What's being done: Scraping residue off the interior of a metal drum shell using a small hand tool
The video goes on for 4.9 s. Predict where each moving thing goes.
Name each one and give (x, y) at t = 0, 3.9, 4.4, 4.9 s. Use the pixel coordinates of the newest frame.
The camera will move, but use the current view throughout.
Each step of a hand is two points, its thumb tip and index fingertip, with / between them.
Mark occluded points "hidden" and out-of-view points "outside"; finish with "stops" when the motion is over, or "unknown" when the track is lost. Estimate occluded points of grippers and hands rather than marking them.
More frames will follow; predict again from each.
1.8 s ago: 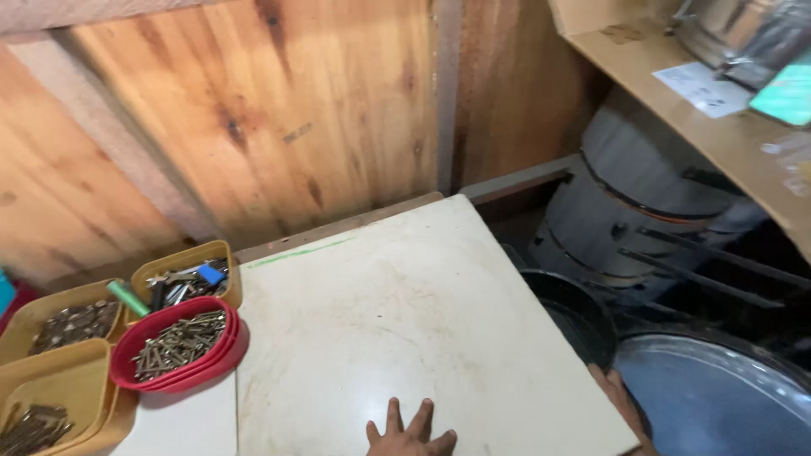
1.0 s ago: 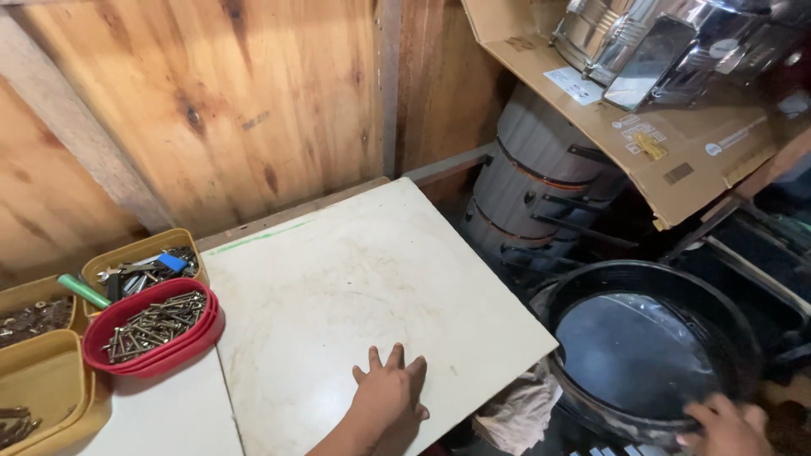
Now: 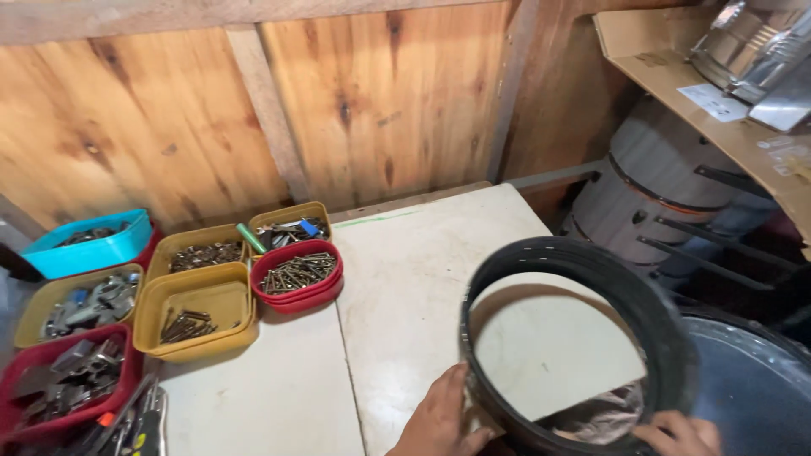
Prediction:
black metal drum shell: (573, 348) (471, 296) stops
left hand: (490, 436)/(467, 362) outside outside outside

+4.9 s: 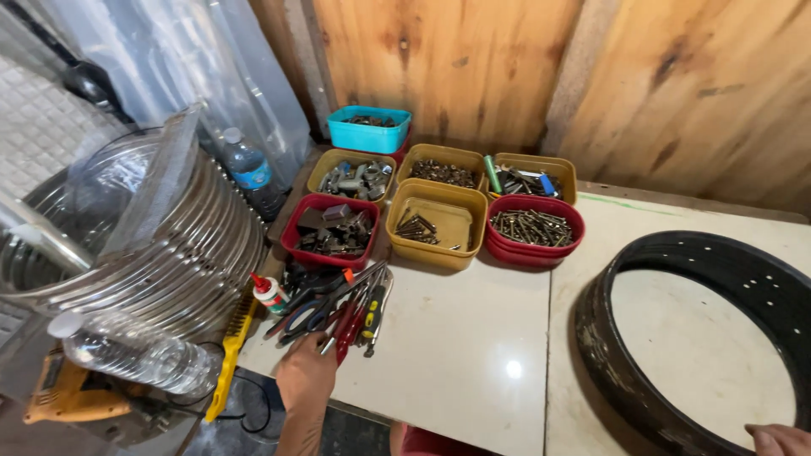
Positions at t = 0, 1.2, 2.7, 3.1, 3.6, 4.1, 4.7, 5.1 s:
black metal drum shell: (703, 352) (703, 352) (703, 352) (703, 352) (707, 348) (692, 322) (752, 331) (739, 324)
purple-bladed knife with striped handle: hidden (318, 337) (394, 325) (504, 336) (529, 368) (559, 338) (688, 313) (701, 377)
left hand: (334, 344)/(330, 340) (302, 362)/(298, 354) (405, 379)/(425, 355) (495, 405)/(507, 385) (522, 392)/(528, 384) (587, 377)/(571, 360) (712, 344)/(698, 314) (707, 393)/(711, 352)
right hand: (761, 432)/(745, 427) (756, 431)/(741, 428) (718, 439)/(716, 429) outside/(699, 412) (648, 415)/(663, 405) (755, 387)/(760, 378) (804, 445)/(799, 408) outside

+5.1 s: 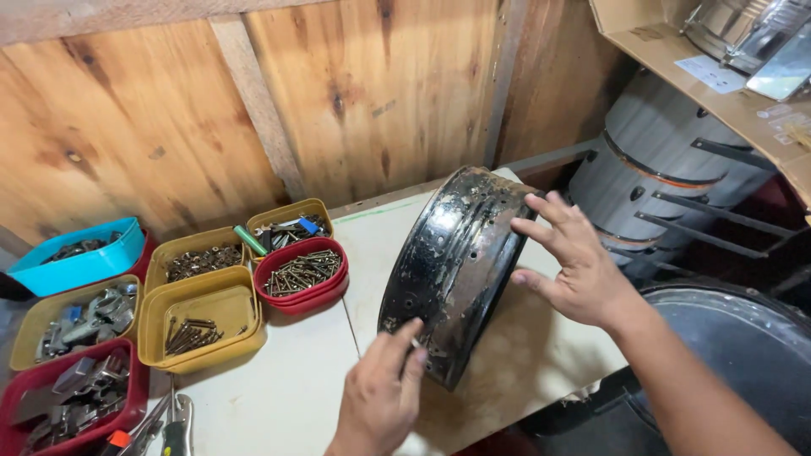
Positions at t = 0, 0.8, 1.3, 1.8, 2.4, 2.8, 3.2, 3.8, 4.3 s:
black metal drum shell: (456, 272) (466, 259) (449, 286) (448, 281) (448, 275) (446, 277) (447, 277) (448, 275) (458, 276)
purple-bladed knife with striped handle: (413, 343) (416, 341) (370, 330) (411, 348) (428, 342) (431, 347) (431, 344) (436, 346) (431, 319)
left hand: (418, 354)/(414, 319) (406, 366)/(408, 331) (357, 360)/(366, 316) (383, 374)/(397, 334) (399, 372)/(417, 330) (402, 378)/(423, 340) (401, 379)/(424, 338) (398, 377)/(422, 339) (403, 352)/(422, 309)
right hand: (518, 277)/(519, 223) (512, 261)/(527, 221) (497, 302)/(506, 253) (444, 377)/(439, 358) (446, 381)/(438, 361) (444, 385)/(434, 366) (446, 385)/(436, 369) (454, 380)/(447, 364) (486, 348)/(511, 304)

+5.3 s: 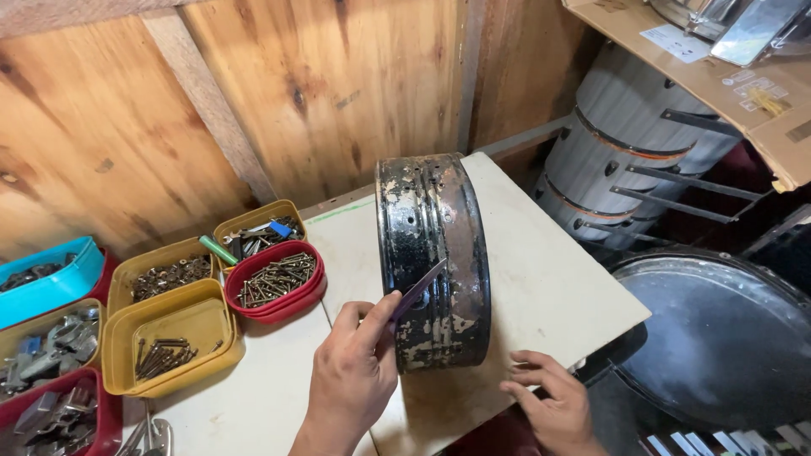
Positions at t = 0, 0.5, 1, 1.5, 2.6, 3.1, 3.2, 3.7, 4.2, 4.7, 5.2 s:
black metal drum shell: (433, 261) (436, 261) (433, 265) (440, 281) (449, 282) (448, 280) (448, 281) (447, 283) (450, 286) (452, 287) (441, 285)
purple-bladed knife with striped handle: (405, 301) (409, 302) (439, 360) (407, 322) (453, 290) (452, 322) (439, 306) (458, 322) (422, 279) (406, 321) (436, 368)
left hand: (386, 331)/(394, 294) (383, 336)/(396, 295) (396, 410)/(428, 350) (381, 365)/(397, 316) (426, 340)/(445, 284) (420, 358)/(438, 306) (414, 355)/(429, 300) (426, 355)/(443, 310) (394, 334)/(409, 272) (377, 361)/(397, 315) (421, 402)/(423, 362)
right hand: (507, 381)/(512, 382) (617, 448)/(625, 449) (498, 379)/(500, 348) (479, 351)/(478, 354) (493, 329)/(481, 315) (482, 337)/(485, 349) (482, 338)/(478, 339) (483, 342)/(478, 344) (489, 351)/(485, 354) (490, 347)/(496, 359) (477, 346)/(464, 340)

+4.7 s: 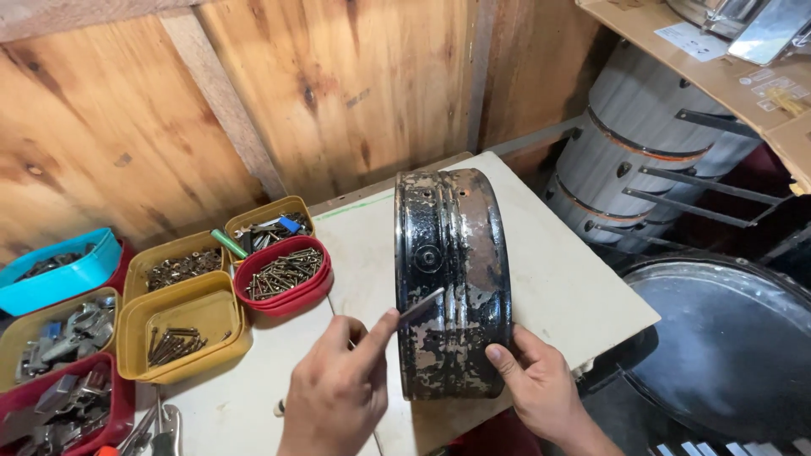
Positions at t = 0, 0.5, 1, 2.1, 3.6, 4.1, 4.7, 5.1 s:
purple-bladed knife with striped handle: (405, 315) (435, 363) (429, 353) (438, 338) (456, 344) (422, 309) (454, 340) (437, 341)
left hand: (376, 354)/(396, 310) (419, 396)/(422, 357) (420, 381)/(417, 333) (433, 367)/(435, 328) (426, 372)/(450, 329) (396, 352)/(419, 306) (429, 368)/(446, 328) (411, 368)/(425, 329)
right hand: (490, 345)/(496, 358) (477, 344)/(465, 337) (472, 344)/(459, 332) (468, 352)/(458, 336) (473, 353)/(464, 340) (473, 354)/(463, 340) (516, 331)/(514, 359) (487, 353)/(478, 339)

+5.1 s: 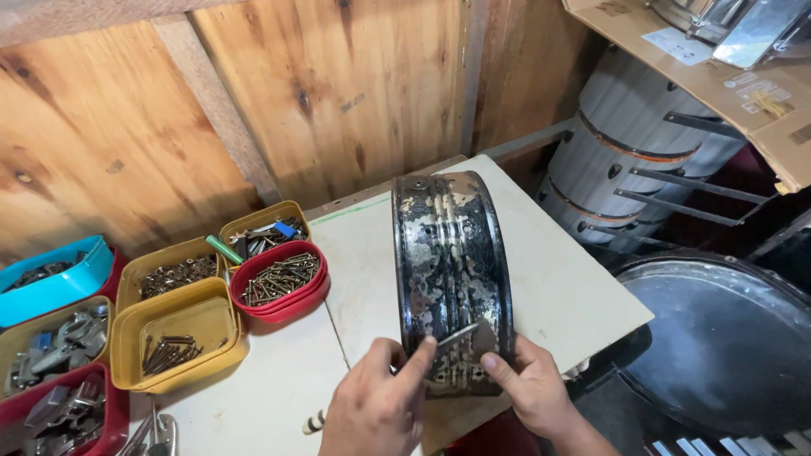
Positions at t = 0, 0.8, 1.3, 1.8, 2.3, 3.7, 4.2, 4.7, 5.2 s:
black metal drum shell: (452, 282) (449, 272) (447, 266) (448, 265) (443, 259) (458, 264) (464, 285) stops
purple-bladed knife with striped handle: (438, 345) (449, 372) (451, 360) (446, 350) (443, 360) (400, 327) (420, 319) (428, 335) (418, 346)
left hand: (412, 372)/(426, 332) (427, 390)/(441, 365) (446, 397)/(443, 354) (413, 391)/(437, 346) (411, 383)/(433, 351) (375, 354)/(393, 324) (390, 355)/(413, 324) (395, 361)/(419, 331) (382, 367)/(404, 343)
right hand: (487, 355)/(478, 342) (473, 370)/(470, 350) (470, 367)/(467, 351) (470, 379)/(459, 359) (477, 366)/(472, 369) (500, 342)/(499, 354) (513, 312)/(491, 312) (513, 313)/(490, 305) (513, 314)/(490, 312)

